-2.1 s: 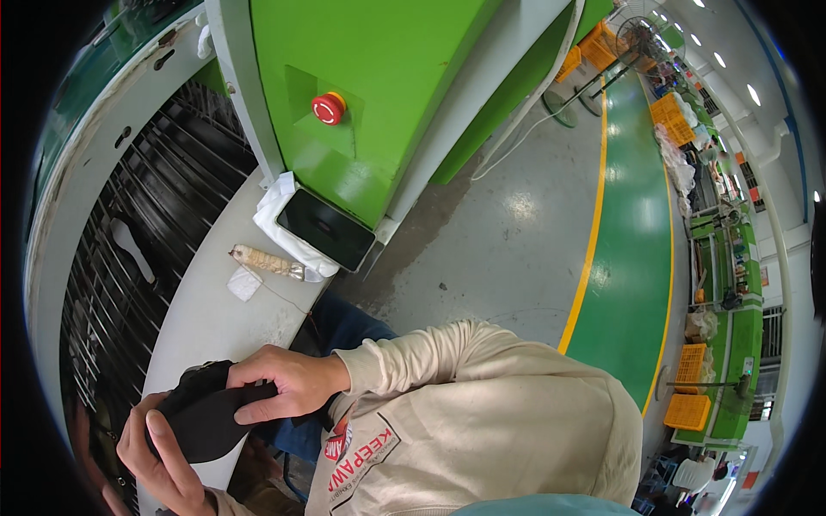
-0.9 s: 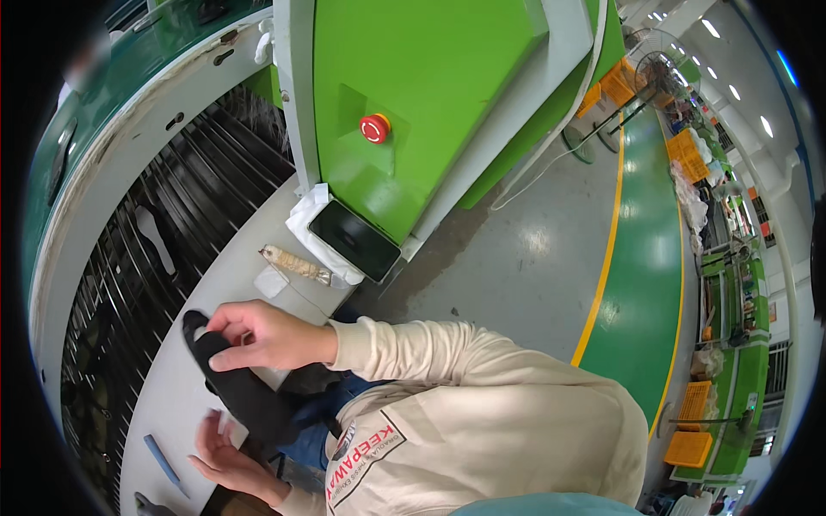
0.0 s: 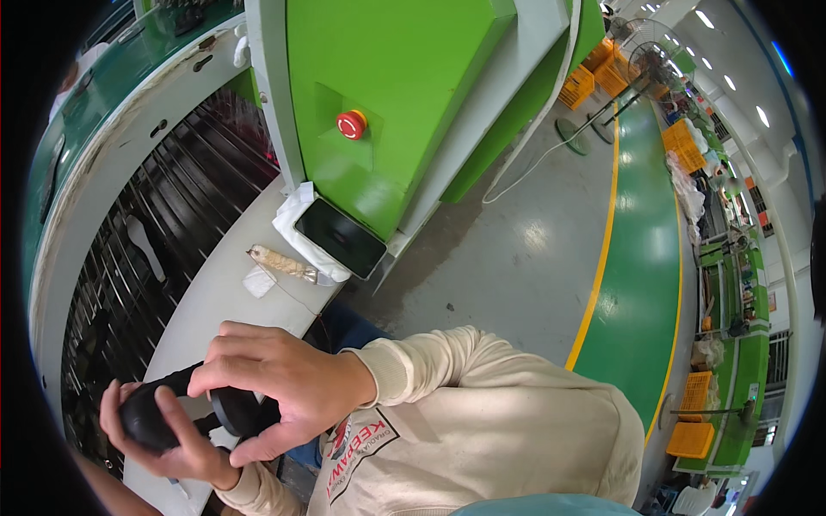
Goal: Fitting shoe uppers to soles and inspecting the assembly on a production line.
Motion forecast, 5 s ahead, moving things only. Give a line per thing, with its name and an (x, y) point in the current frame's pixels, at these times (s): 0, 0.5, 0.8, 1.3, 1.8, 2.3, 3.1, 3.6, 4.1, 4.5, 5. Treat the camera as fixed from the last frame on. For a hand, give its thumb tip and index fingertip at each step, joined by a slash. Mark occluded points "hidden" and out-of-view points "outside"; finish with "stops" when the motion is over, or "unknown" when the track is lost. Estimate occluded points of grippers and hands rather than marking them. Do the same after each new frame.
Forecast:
black shoe sole: (243, 412) (249, 382) (248, 380) (236, 368) (181, 372) (179, 379) (188, 392) (185, 399) (241, 420) stops
black perforated shoe upper on green last: (161, 410) (172, 391) (175, 382) (158, 373) (146, 383) (146, 384) (154, 397) (156, 408) (215, 427) (220, 433) (222, 431)
left hand: (147, 390)/(112, 381) (174, 371)/(130, 360) (180, 358)/(131, 342) (169, 348)/(127, 336) (111, 413)/(125, 342) (114, 422)/(134, 352) (163, 392)/(140, 369) (164, 399)/(139, 387) (220, 459)/(197, 442) (239, 447)/(204, 440) (232, 439)/(210, 440)
right hand: (242, 458)/(203, 388) (239, 413)/(233, 370) (227, 405)/(233, 377) (219, 408)/(204, 359) (190, 402)/(165, 349) (191, 403)/(159, 354) (203, 412)/(165, 372) (206, 410)/(158, 380) (249, 437)/(222, 418) (238, 435)/(224, 426) (236, 436)/(220, 428)

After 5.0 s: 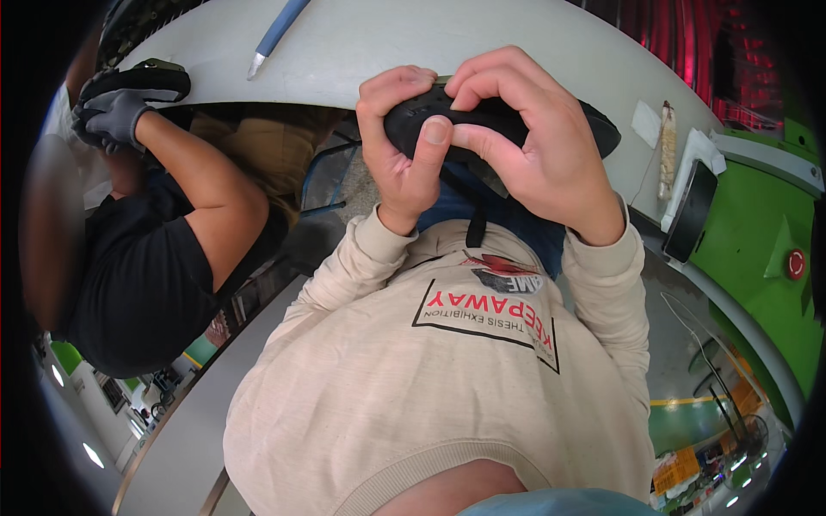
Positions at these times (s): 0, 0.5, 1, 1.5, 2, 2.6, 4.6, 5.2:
black shoe sole: (490, 135) (503, 154) (511, 129) (520, 126) (539, 128) (528, 126) (507, 112) (489, 109)
black perforated shoe upper on green last: (458, 106) (479, 107) (513, 88) (528, 87) (548, 100) (533, 99) (503, 66) (483, 66)
left hand: (448, 123)/(416, 83) (450, 127)/(421, 90) (432, 100)/(432, 84) (426, 86)/(433, 72) (611, 117)/(633, 93) (566, 124)/(581, 96) (452, 93)/(461, 76) (450, 98)/(450, 77)
right hand: (464, 133)/(478, 107) (476, 133)/(489, 75) (573, 137)/(588, 99) (585, 140)/(596, 117) (592, 139)/(610, 120) (603, 130)/(609, 112) (557, 88)/(567, 78) (516, 92)/(549, 59)

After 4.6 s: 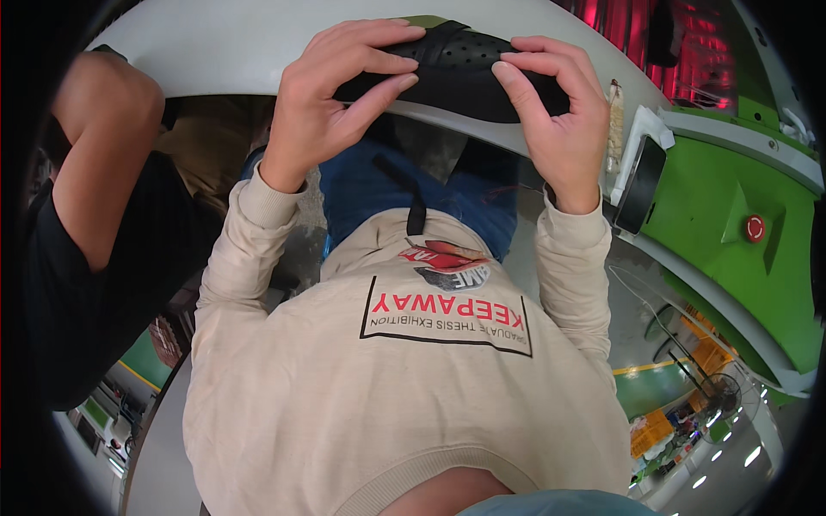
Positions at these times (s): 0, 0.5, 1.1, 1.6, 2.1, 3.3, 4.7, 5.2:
black shoe sole: (452, 95) (433, 93) (422, 90) (461, 47) (457, 85) (438, 111) (458, 108) (435, 110)
black perforated shoe upper on green last: (449, 49) (429, 50) (424, 50) (431, 55) (446, 49) (442, 64) (458, 66) (440, 74)
left hand: (396, 78)/(406, 60) (393, 83)/(394, 61) (378, 81)/(370, 66) (464, 75)/(393, 17) (415, 104)/(402, 51) (434, 97)/(421, 46) (422, 102)/(408, 60) (394, 122)/(383, 72)
right hand: (505, 71)/(515, 60) (462, 74)/(498, 42) (450, 74)/(492, 29) (492, 56)/(502, 53) (559, 83)/(584, 67) (488, 79)/(510, 46) (533, 100)/(542, 55) (484, 108)/(491, 53)

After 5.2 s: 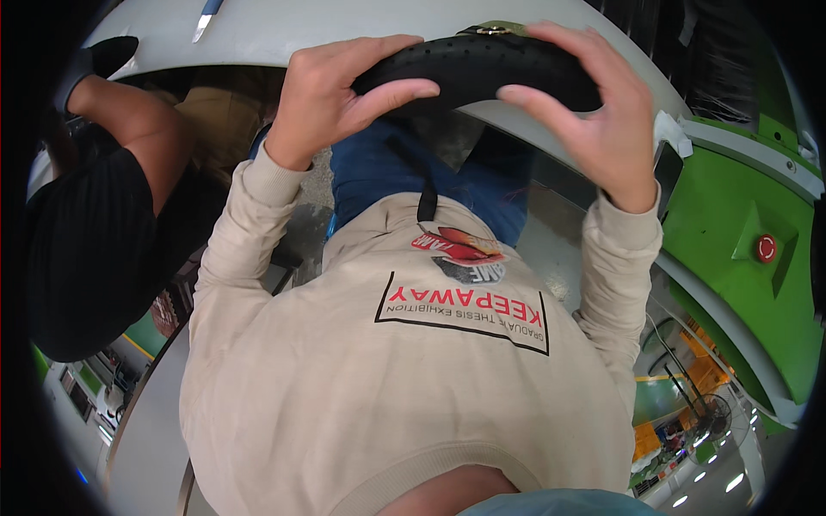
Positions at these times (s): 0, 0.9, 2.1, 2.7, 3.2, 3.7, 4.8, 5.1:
black shoe sole: (467, 85) (429, 93) (451, 70) (706, 132) (713, 151) (679, 123) (639, 104) (634, 102)
black perforated shoe upper on green last: (475, 50) (419, 63) (409, 37) (719, 101) (736, 133) (680, 86) (633, 68) (623, 70)
left hand: (423, 93)/(417, 43) (400, 99)/(397, 57) (430, 73)/(415, 25) (674, 145)/(724, 81) (673, 157)/(708, 99) (624, 146)/(646, 45) (603, 138)/(604, 30) (607, 129)/(600, 28)
right hand: (517, 88)/(528, 36) (472, 80)/(477, 42) (448, 46)/(465, 24) (757, 163)/(729, 85) (763, 172)/(745, 116) (770, 143)/(740, 91) (731, 68)/(704, 52) (728, 63)/(700, 46)

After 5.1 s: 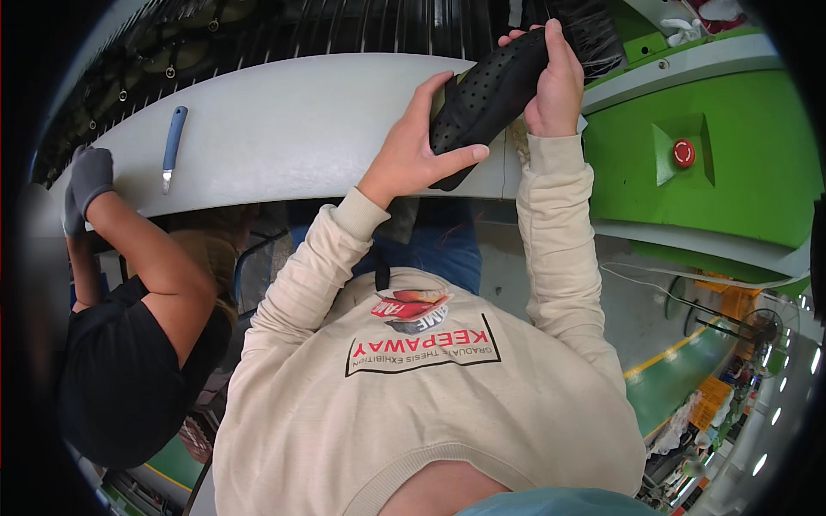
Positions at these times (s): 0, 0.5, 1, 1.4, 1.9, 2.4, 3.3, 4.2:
black shoe sole: (501, 119) (470, 97) (457, 81) (274, 20) hidden hidden hidden hidden
black perforated shoe upper on green last: (475, 99) (448, 88) (428, 80) outside hidden hidden hidden hidden
left hand: (485, 155)/(447, 75) (437, 92)/(439, 73) (447, 116)/(433, 74) (274, 82)/(237, 35) unknown
right hand: (558, 26)/(532, 31) (517, 2)/(501, 9) outside (426, 105)/(434, 93) (421, 109)/(427, 102) (425, 104)/(429, 101) (479, 273)/(475, 276) (432, 228)/(428, 233)

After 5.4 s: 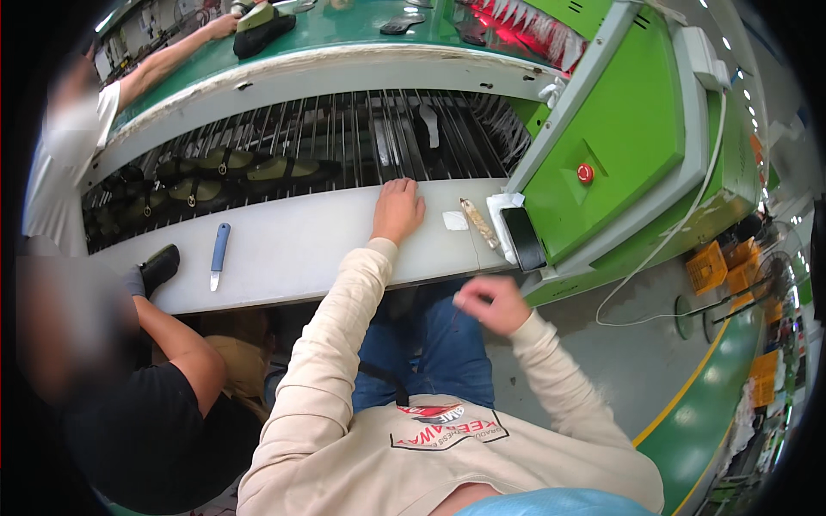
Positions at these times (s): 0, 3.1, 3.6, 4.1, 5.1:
black shoe upper with exposed gray underside: hidden (400, 173) (374, 219) (386, 177) (394, 197)
left hand: (420, 197)/(414, 185) (410, 188)/(410, 175) (398, 177)/(381, 146) (398, 173)/(389, 145) (365, 163)/(404, 159)

